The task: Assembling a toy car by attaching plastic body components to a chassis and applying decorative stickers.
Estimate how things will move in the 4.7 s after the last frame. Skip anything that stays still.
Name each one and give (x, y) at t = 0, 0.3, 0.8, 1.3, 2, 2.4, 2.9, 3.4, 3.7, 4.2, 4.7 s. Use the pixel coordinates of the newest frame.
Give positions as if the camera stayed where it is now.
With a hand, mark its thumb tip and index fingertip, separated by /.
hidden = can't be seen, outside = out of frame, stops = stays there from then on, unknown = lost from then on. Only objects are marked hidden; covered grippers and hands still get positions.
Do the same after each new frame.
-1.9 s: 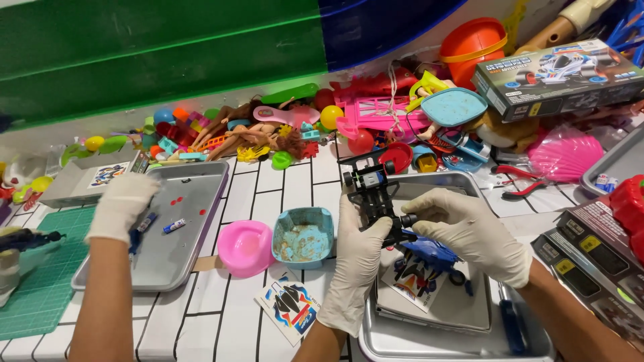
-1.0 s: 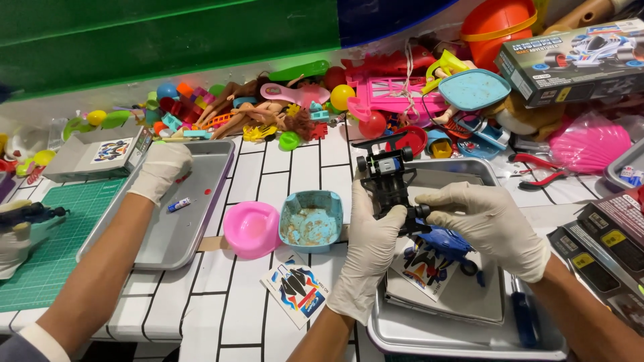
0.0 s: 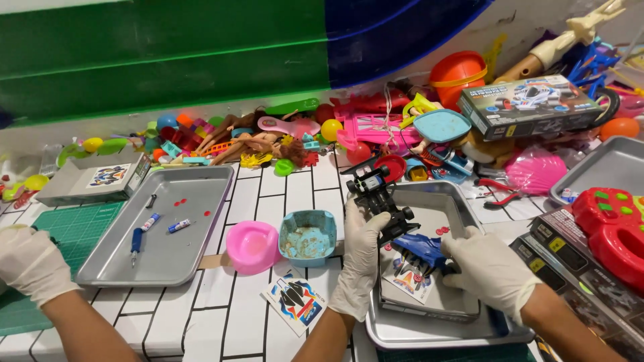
black toy car chassis: (377, 199) (374, 199) (392, 194) (418, 247) (403, 237) (398, 242) (398, 244) (398, 238) (396, 239) (398, 242) (398, 233)
small black toy wheel: (450, 267) (465, 268) (438, 203) (418, 204) (420, 204) (415, 208) (413, 210) (416, 207) (412, 209) (415, 211) (412, 205)
left hand: (387, 213)/(371, 183) (372, 214)/(362, 184) (386, 225)/(387, 196) (414, 224)/(416, 215) (401, 208)/(394, 195) (403, 210)/(388, 197) (402, 211)/(388, 200) (393, 208)/(389, 197) (385, 208)/(392, 211) (393, 201)/(390, 189) (396, 217)/(386, 195)
right hand: (447, 282)/(455, 257) (471, 267)/(452, 248) (444, 192)/(425, 207) (424, 202)/(414, 209) (416, 212)/(413, 195) (413, 212)/(412, 202) (413, 219)/(411, 208) (410, 215)/(413, 193) (428, 216)/(440, 170) (415, 218)/(416, 181) (420, 203)/(425, 174)

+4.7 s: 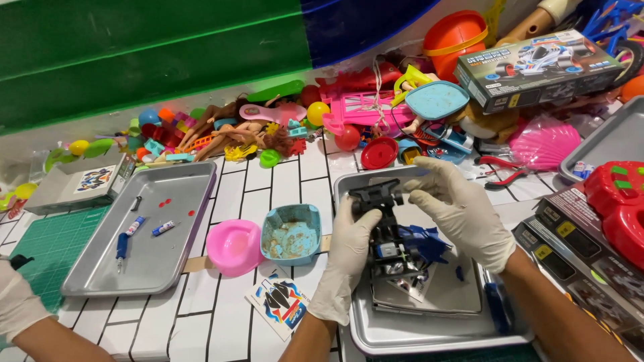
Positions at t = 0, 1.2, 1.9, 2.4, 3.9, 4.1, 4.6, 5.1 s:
black toy car chassis: (385, 229) (349, 209) (395, 231) (403, 217) (386, 200) stops
blue toy car body shell: (425, 243) (414, 215) (431, 168) (379, 210) (400, 235) (402, 234) (395, 229) (398, 235)
small black toy wheel: (399, 199) (346, 176) (407, 211) hidden hidden hidden hidden hidden
small blue plastic clip: (460, 273) (460, 273) (460, 273) (460, 273) (408, 197) (412, 196) (409, 194) (412, 201)
left hand: (382, 212)/(371, 188) (321, 195)/(304, 195) (388, 220)/(366, 180) (387, 206)/(378, 190) (400, 240)/(410, 230) (403, 239)/(410, 229) (398, 231)/(405, 228) (397, 239)/(408, 229)
right hand: (407, 195)/(413, 161) (411, 244)/(416, 203) (422, 200)/(435, 145) (389, 245)/(382, 189) (418, 198)/(413, 190) (421, 198)/(412, 187) (417, 200)/(404, 183) (418, 203)/(407, 193)

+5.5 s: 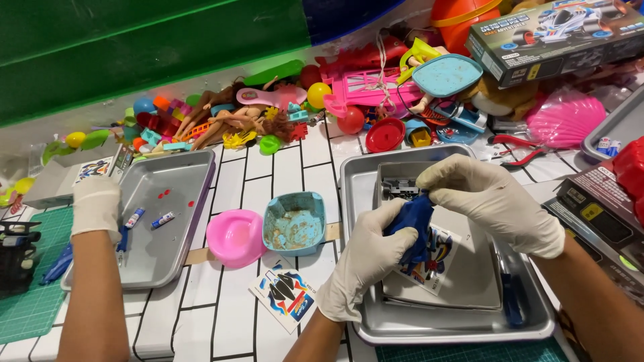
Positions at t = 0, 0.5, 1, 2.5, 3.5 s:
left hand: (411, 232)/(423, 218) (411, 238)/(412, 238) (410, 236)/(410, 237) (406, 221)/(415, 202) (405, 223)/(401, 184)
right hand: (433, 193)/(423, 184) (431, 196)/(415, 193) (428, 198)/(415, 194) (439, 179)/(419, 152) (411, 210)/(407, 186)

